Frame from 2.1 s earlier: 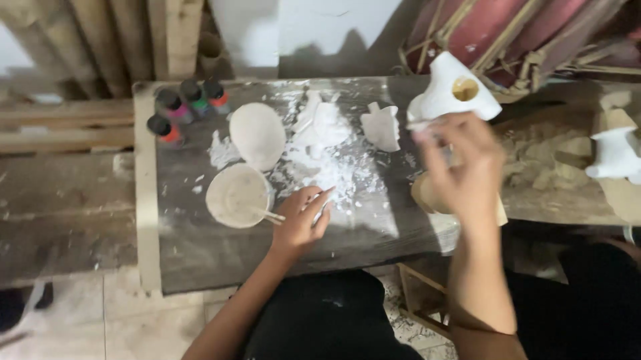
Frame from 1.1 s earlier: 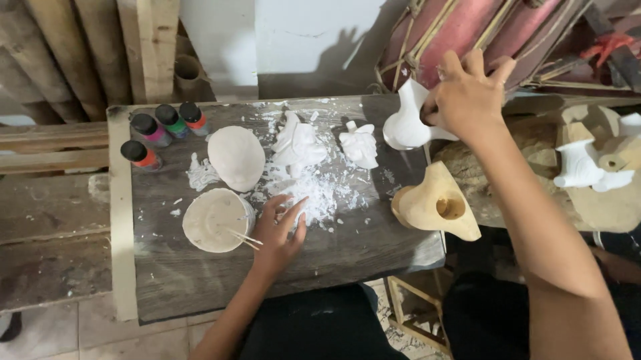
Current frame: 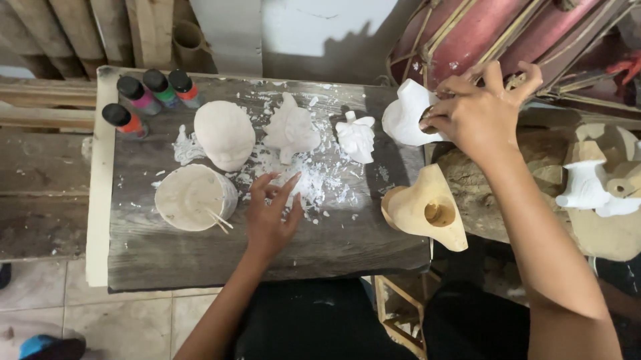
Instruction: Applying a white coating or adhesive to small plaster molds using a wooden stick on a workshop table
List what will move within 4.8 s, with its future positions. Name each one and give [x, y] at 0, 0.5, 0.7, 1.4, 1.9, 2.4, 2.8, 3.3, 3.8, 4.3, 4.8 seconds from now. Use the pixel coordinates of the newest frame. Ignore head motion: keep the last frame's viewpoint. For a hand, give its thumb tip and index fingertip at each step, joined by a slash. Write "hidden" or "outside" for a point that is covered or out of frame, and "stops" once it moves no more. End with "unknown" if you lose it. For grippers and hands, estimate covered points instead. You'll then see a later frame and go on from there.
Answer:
white-painted wooden torso piece: [411, 115] [412, 114] [390, 140] [320, 210] [311, 203] [312, 201] [316, 195] [313, 196] [313, 202] [320, 212] [317, 207]
left hand: [298, 196]/[296, 174] [301, 198]/[298, 177] [312, 205]/[304, 177] [309, 244]/[285, 213] [297, 251]/[272, 222] [299, 244]/[278, 220] [294, 235]/[274, 215] [283, 232]/[270, 213] [283, 240]/[268, 211] [279, 237]/[270, 231] [276, 239]/[282, 251]
right hand: [426, 117]/[432, 103] [430, 113]/[435, 109] [405, 133]/[414, 144] [351, 196]/[351, 195] [354, 180]/[336, 190] [347, 177]/[339, 184] [354, 177]/[341, 181] [354, 184]/[342, 182] [364, 208]/[346, 190] [375, 212]/[352, 213] [365, 198]/[353, 218]

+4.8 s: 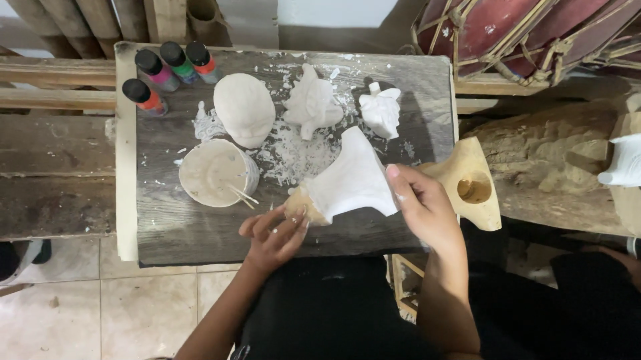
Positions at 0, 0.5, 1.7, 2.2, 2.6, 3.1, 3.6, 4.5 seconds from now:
white-painted wooden torso piece: [346, 183] [344, 185] [354, 166] [357, 153] [359, 144] [354, 156] [347, 160] [347, 167]
left hand: [301, 216]/[309, 228] [282, 221]/[304, 215] [314, 213]/[313, 210] [323, 196]/[321, 192] [325, 190]/[332, 190] [325, 198]/[322, 189] [324, 187]/[319, 179] [321, 186]/[320, 186]
right hand: [395, 174]/[382, 194] [390, 171]/[375, 183] [387, 143]/[380, 167] [383, 134]/[376, 149] [393, 131]/[383, 138] [372, 157]/[362, 157] [355, 161]/[398, 176] [351, 165]/[399, 189]

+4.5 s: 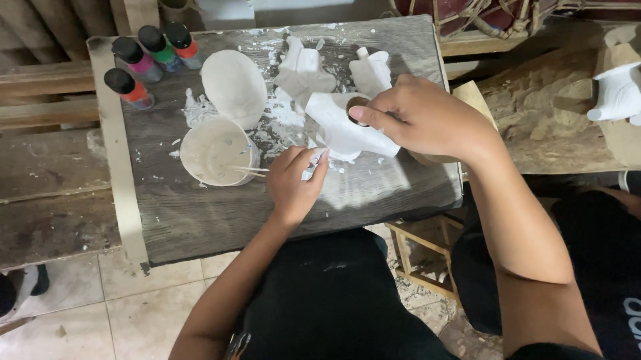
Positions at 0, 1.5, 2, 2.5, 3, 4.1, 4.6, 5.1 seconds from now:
cup of white paint: [218, 152] [218, 152] [218, 152] [218, 152] [218, 152] [226, 160] [205, 158] [210, 169]
thin paint-covered brush: [252, 169] hidden hidden hidden hidden [252, 159] [249, 168] [236, 182]
left hand: [323, 151]/[321, 152] [288, 122]/[282, 122] [290, 111]/[275, 97] [278, 115]/[281, 93] [275, 111]/[249, 104] [243, 186]/[152, 131] [231, 176]/[148, 171] [242, 198]/[139, 191]
right hand: [353, 116]/[404, 134] [357, 108]/[346, 119] [390, 92]/[371, 72] [375, 114]/[365, 74] [326, 176]/[316, 180] [266, 173]/[246, 165] [253, 176]/[253, 171] [240, 189]/[239, 190]

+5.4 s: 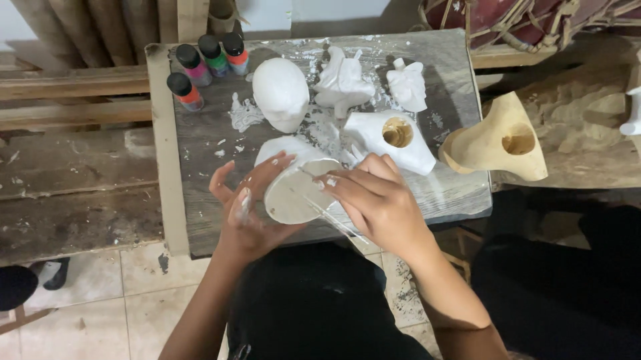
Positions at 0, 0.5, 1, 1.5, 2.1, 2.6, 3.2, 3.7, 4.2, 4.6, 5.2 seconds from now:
cup of white paint: [298, 183] [313, 191] [295, 170] [299, 170] [299, 172] [297, 173] [303, 181] [305, 183] [312, 185] [313, 175] [307, 174]
thin paint-covered brush: [312, 176] [415, 191] [419, 178] [403, 182] [407, 186] [414, 194] [377, 188] [324, 190] [386, 200] [422, 196] [409, 190]
left hand: [318, 212]/[244, 191] [329, 220]/[292, 174] [313, 200]/[252, 150] [311, 203]/[275, 142] [306, 206]/[270, 138] [310, 204]/[275, 141] [313, 207]/[288, 153] [319, 201]/[288, 196] [323, 212]/[298, 155] [330, 195]/[276, 144] [322, 197]/[265, 143]
right hand: [332, 187]/[324, 188] [460, 200]/[453, 198] [457, 200]/[454, 202] [435, 205]/[426, 211] [443, 216]/[431, 221] [446, 223]/[434, 227] [422, 214]/[408, 209] [339, 198]/[330, 196] [429, 220]/[415, 215] [463, 228]/[462, 231] [443, 219]/[433, 223]

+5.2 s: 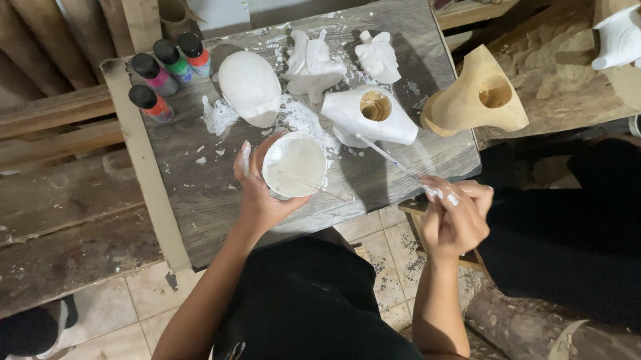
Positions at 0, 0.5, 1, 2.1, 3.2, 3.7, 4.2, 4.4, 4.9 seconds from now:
cup of white paint: [293, 166] [294, 166] [302, 174] [305, 185] [290, 161] [301, 162] stops
thin paint-covered brush: [396, 163] [398, 168] [375, 174] [328, 185] [402, 163] [411, 163] [409, 165] [400, 163] [400, 160]
left hand: [313, 187]/[244, 143] [314, 187]/[244, 142] [314, 193]/[262, 148] [317, 191]/[293, 190] [317, 192]/[254, 137] [314, 202]/[283, 134] [339, 200]/[312, 137] [342, 202]/[314, 138] [339, 203]/[304, 136]
right hand: [434, 185]/[425, 191] [435, 190]/[423, 196] [419, 194]/[406, 189] [351, 192]/[337, 195] [440, 179]/[433, 188] [461, 188]/[448, 189] [456, 189]/[445, 184] [439, 183]/[435, 183] [444, 181]/[432, 179]

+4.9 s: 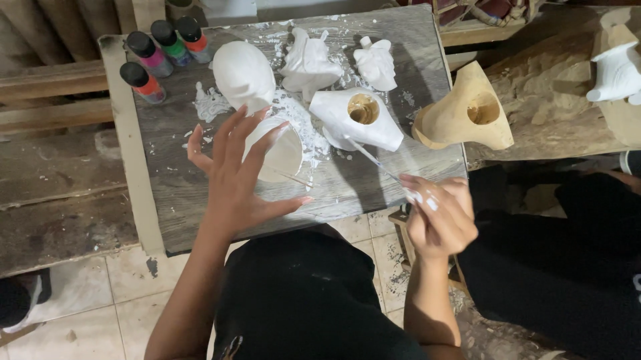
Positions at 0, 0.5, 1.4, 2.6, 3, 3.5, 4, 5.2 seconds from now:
cup of white paint: [277, 152] [277, 152] [286, 171] [293, 156] [291, 157] [291, 157] [301, 172] [288, 158]
thin paint-covered brush: [379, 164] [391, 170] [295, 170] [401, 167] [415, 170] [404, 171] [324, 166] [413, 174]
left hand: [313, 200]/[286, 129] [301, 193]/[240, 117] [302, 193]/[258, 146] [305, 193]/[250, 121] [306, 192]/[244, 120] [307, 195]/[247, 125] [315, 190]/[274, 173] [300, 188]/[240, 130]
right hand: [419, 189]/[408, 186] [441, 198]/[429, 201] [305, 170]/[301, 174] [439, 189]/[432, 192] [454, 198]/[447, 197] [444, 199]/[436, 201] [343, 179]/[336, 178] [476, 191]/[472, 192]

